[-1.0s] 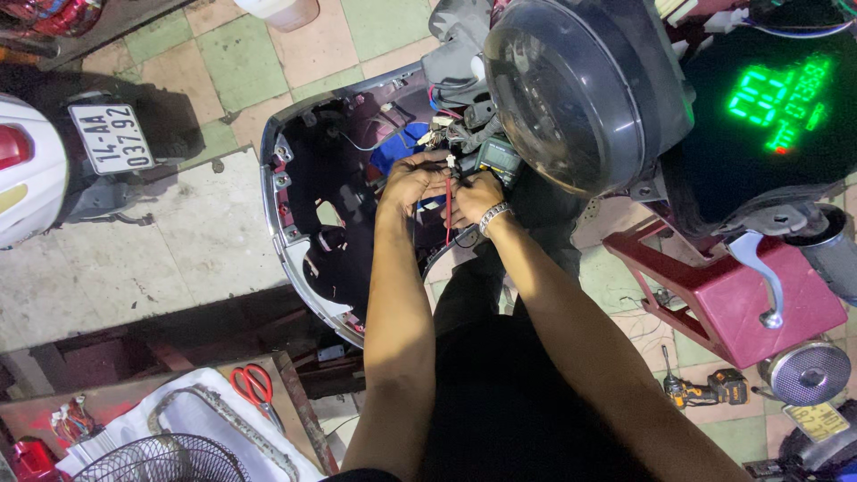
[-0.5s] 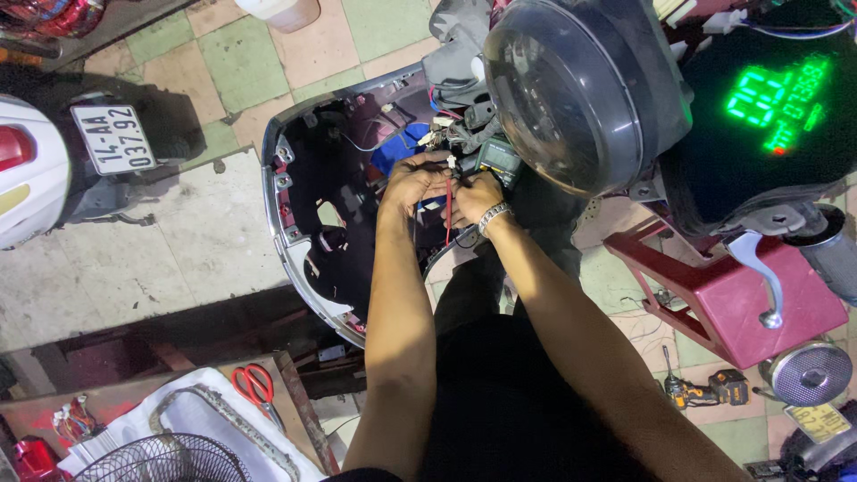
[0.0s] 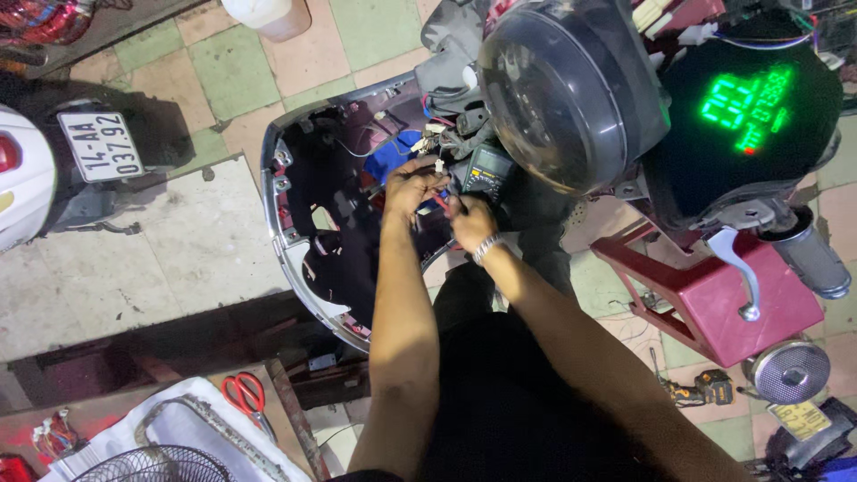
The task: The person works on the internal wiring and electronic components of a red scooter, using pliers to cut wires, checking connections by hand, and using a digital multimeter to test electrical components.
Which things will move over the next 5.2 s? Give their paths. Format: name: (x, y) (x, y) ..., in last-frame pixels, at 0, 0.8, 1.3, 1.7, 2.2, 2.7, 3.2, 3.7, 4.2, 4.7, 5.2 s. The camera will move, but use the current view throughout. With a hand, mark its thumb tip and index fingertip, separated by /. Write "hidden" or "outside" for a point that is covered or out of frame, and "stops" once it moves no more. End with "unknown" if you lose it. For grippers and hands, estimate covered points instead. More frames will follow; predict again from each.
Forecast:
green digital multimeter: (486, 171) (473, 243) (555, 324) (615, 354) (608, 288) (603, 332) (549, 268) hidden hidden hidden hidden
red multimeter test probe with lead: (446, 199) (519, 258) (554, 282) (582, 300) (617, 324) hidden hidden hidden hidden hidden hidden
left hand: (437, 177)/(437, 159) (491, 276)/(470, 247) (589, 368)/(533, 329) (574, 360)/(563, 359) (619, 378)/(617, 371) (556, 322)/(548, 318) (537, 279)/(526, 257) (573, 205)/(534, 185) (541, 180)/(517, 180) (585, 258)/(581, 253) (606, 252)/(598, 244)
right hand: (452, 193)/(449, 210) (496, 263)/(514, 264) (561, 329)/(554, 294) (611, 360)/(603, 322) (622, 269)/(604, 268) (575, 333)/(577, 308) (541, 264)/(554, 252) (628, 200)/(630, 200) (805, 166)/(803, 100) (816, 154)/(787, 122) (812, 134)/(776, 112)

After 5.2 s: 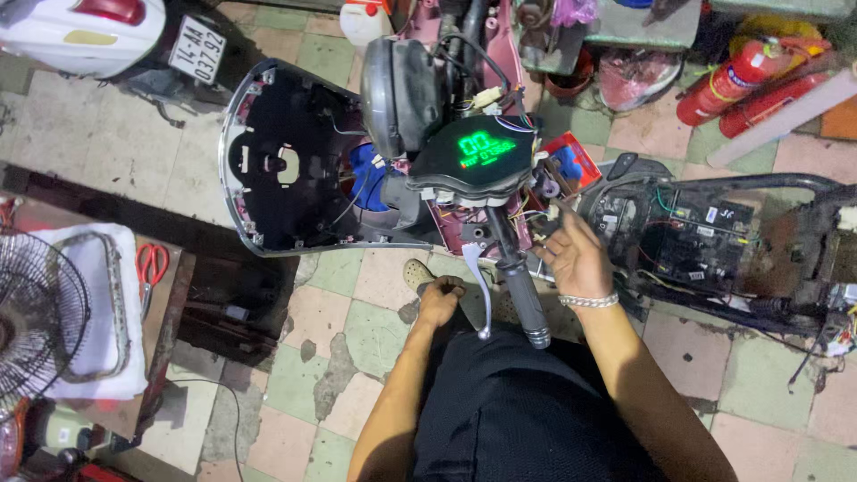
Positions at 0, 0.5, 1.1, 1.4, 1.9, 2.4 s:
left hand: (461, 290)/(462, 285) (463, 292)/(461, 286) (455, 288)/(453, 282) (452, 289)/(450, 284) (391, 256)/(396, 254) (370, 170)/(363, 160)
right hand: (563, 224)/(555, 204) (570, 213)/(555, 210) (567, 218)/(551, 211) (565, 218)/(554, 205) (567, 245)/(558, 243) (393, 292)/(411, 283)

